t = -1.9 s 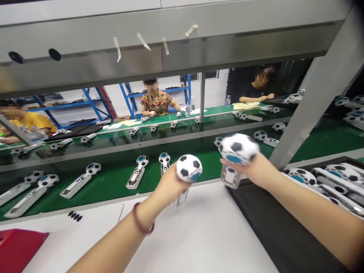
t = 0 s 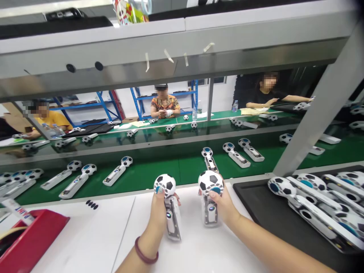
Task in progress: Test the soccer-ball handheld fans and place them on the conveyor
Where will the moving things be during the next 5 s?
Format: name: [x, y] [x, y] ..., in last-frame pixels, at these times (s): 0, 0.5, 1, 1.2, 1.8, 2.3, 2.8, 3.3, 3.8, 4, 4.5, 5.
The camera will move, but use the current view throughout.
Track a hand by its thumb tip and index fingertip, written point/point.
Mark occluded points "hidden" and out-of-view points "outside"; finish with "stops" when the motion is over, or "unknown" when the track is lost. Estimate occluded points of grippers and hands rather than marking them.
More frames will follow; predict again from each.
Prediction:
soccer-ball handheld fan: [169, 205] [172, 196] stops
soccer-ball handheld fan: [210, 197] [201, 189] [195, 193] stops
left hand: [162, 186]/[173, 192] [175, 199]/[177, 199] [181, 205]/[177, 196] [182, 205]/[179, 198] [181, 206]/[178, 197] [179, 204]/[178, 197] [178, 203]/[177, 197] [177, 203]/[178, 197] [178, 203]/[178, 195] [179, 205]/[178, 197] [182, 209]/[178, 197] [182, 208]/[178, 196]
right hand: [207, 192]/[208, 173] [197, 192]/[199, 188] [195, 207]/[194, 188] [195, 209]/[193, 190] [194, 208]/[193, 190] [193, 206]/[193, 190] [193, 211]/[192, 190] stops

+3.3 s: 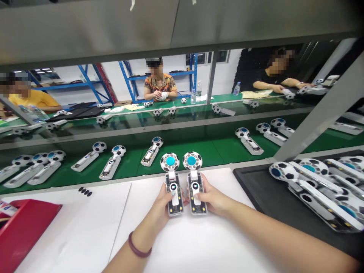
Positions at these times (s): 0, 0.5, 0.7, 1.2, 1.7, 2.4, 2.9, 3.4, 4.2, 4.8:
soccer-ball handheld fan: [173, 184] [173, 185] [174, 184] [174, 185] [174, 185] [174, 192] [163, 170] [151, 146] [193, 143] [193, 143]
soccer-ball handheld fan: [196, 183] [196, 182] [196, 182] [196, 182] [197, 182] [219, 193] [272, 165] [362, 117] [263, 126] [263, 126]
soccer-ball handheld fan: [113, 162] [113, 162] [113, 162] [113, 162] [113, 162] [113, 162] [113, 162] [113, 162] [169, 155] [163, 184]
soccer-ball handheld fan: [152, 151] [152, 151] [152, 151] [152, 151] [152, 151] [152, 151] [152, 151] [152, 151] [199, 143] [218, 160]
left hand: [177, 190]/[177, 184] [177, 190]/[176, 182] [179, 193]/[177, 184] [182, 197]/[177, 184] [182, 196]/[176, 183] [186, 214]/[180, 191] unknown
right hand: [193, 197]/[193, 176] [194, 197]/[193, 175] [194, 197]/[193, 175] [194, 197]/[193, 175] [194, 197]/[193, 175] [212, 212]/[205, 179] unknown

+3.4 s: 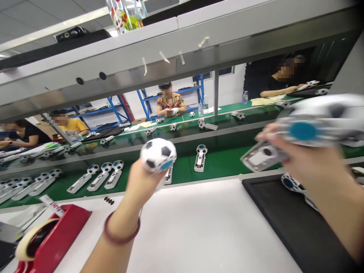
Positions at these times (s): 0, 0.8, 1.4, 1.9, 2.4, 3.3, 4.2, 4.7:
soccer-ball handheld fan: [159, 161] [256, 140] stops
soccer-ball handheld fan: [296, 136] [237, 143] stops
soccer-ball handheld fan: [168, 174] [178, 167] [169, 191] [180, 196] [178, 192] stops
soccer-ball handheld fan: [200, 158] [205, 156] [214, 170] [219, 178] [205, 186] [203, 190] stops
left hand: [166, 163]/[160, 157] [182, 166]/[180, 168] [174, 187]/[164, 166] [184, 189]/[174, 173] [183, 197]/[182, 194] [188, 202]/[185, 195] [186, 202]/[184, 193] [187, 205]/[184, 191]
right hand: [261, 136]/[252, 134] [199, 157]/[207, 147] [206, 178]/[218, 146] [223, 156]/[215, 160] [201, 188]/[203, 180] [199, 198]/[201, 182] [199, 198]/[201, 183] [200, 202]/[200, 183]

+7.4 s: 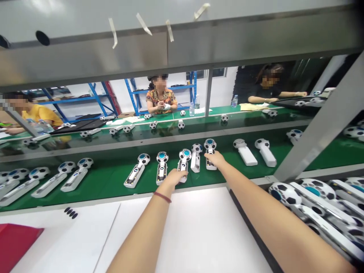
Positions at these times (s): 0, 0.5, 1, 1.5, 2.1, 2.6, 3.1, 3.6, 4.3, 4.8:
soccer-ball handheld fan: [183, 165] [152, 259] hidden outside outside stops
soccer-ball handheld fan: [210, 153] [228, 214] [244, 253] [246, 243] [235, 192] [217, 197] [207, 202] [204, 195] stops
soccer-ball handheld fan: [162, 168] [162, 168] [162, 168] [162, 168] [190, 165] [171, 189] [156, 200] [165, 205] stops
left hand: [188, 170]/[186, 172] [178, 227]/[177, 205] outside outside [195, 159]/[192, 160] [160, 164]/[178, 172] [154, 188]/[164, 184] [175, 212]/[171, 196] [176, 212]/[173, 198] [176, 212]/[174, 200]
right hand: [205, 155]/[210, 150] [219, 176]/[220, 172] [225, 195]/[225, 196] [229, 187]/[221, 195] [226, 165]/[218, 175] [211, 186]/[207, 183] [202, 205]/[202, 194] [204, 206]/[204, 192] stops

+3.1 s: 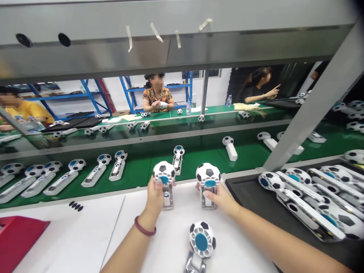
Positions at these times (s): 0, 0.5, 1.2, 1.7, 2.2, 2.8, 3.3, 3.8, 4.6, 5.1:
soccer-ball handheld fan: [208, 185] [206, 180] [207, 179] [206, 181] [206, 180] [206, 182] [236, 174] [217, 155] [204, 142] [204, 142]
soccer-ball handheld fan: [166, 184] [172, 189] [175, 188] [175, 188] [176, 190] [175, 189] [163, 188] [184, 169] [200, 154] [200, 154]
soccer-ball handheld fan: [178, 159] [178, 159] [178, 159] [178, 159] [178, 159] [178, 159] [178, 159] [178, 159] [230, 148] [217, 161]
soccer-ball handheld fan: [118, 165] [118, 165] [118, 165] [118, 165] [118, 165] [118, 165] [118, 165] [118, 165] [178, 153] [184, 176]
left hand: [160, 176]/[167, 175] [178, 198]/[173, 186] [179, 198]/[176, 188] [179, 198]/[177, 189] [180, 202]/[178, 189] [181, 204]/[177, 188] [156, 210]/[165, 183] unknown
right hand: [203, 190]/[201, 182] [204, 191]/[203, 181] [206, 191]/[203, 180] [205, 192]/[203, 182] [206, 196]/[203, 182] [206, 200]/[201, 183] [240, 194]/[220, 172] unknown

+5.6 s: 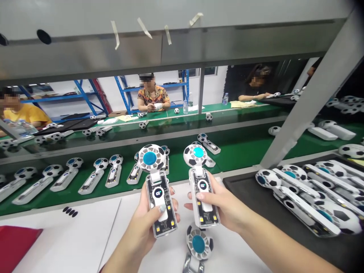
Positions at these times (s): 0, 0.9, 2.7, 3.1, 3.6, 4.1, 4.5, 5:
soccer-ball handheld fan: [201, 184] [202, 181] [211, 151] [230, 153] stops
soccer-ball handheld fan: [158, 190] [162, 192] [153, 158] [176, 165] stops
soccer-ball handheld fan: [135, 171] [135, 171] [135, 171] [176, 154] [176, 156] [155, 189] [168, 195] [170, 193]
soccer-ball handheld fan: [165, 157] [165, 157] [165, 157] [197, 149] hidden [218, 189] [198, 182] [199, 179]
left hand: [166, 202]/[161, 181] [171, 212]/[157, 180] [161, 150]/[156, 143] [182, 157]/[179, 155] [181, 166]/[167, 144] [167, 183]/[154, 174] [174, 194]/[169, 183] [176, 201]/[171, 183]
right hand: [198, 195]/[194, 173] [202, 202]/[199, 164] [206, 148]/[211, 135] [194, 155]/[198, 146] [209, 157]/[214, 132] [199, 182]/[209, 159] [200, 181]/[202, 171] [201, 188]/[201, 173]

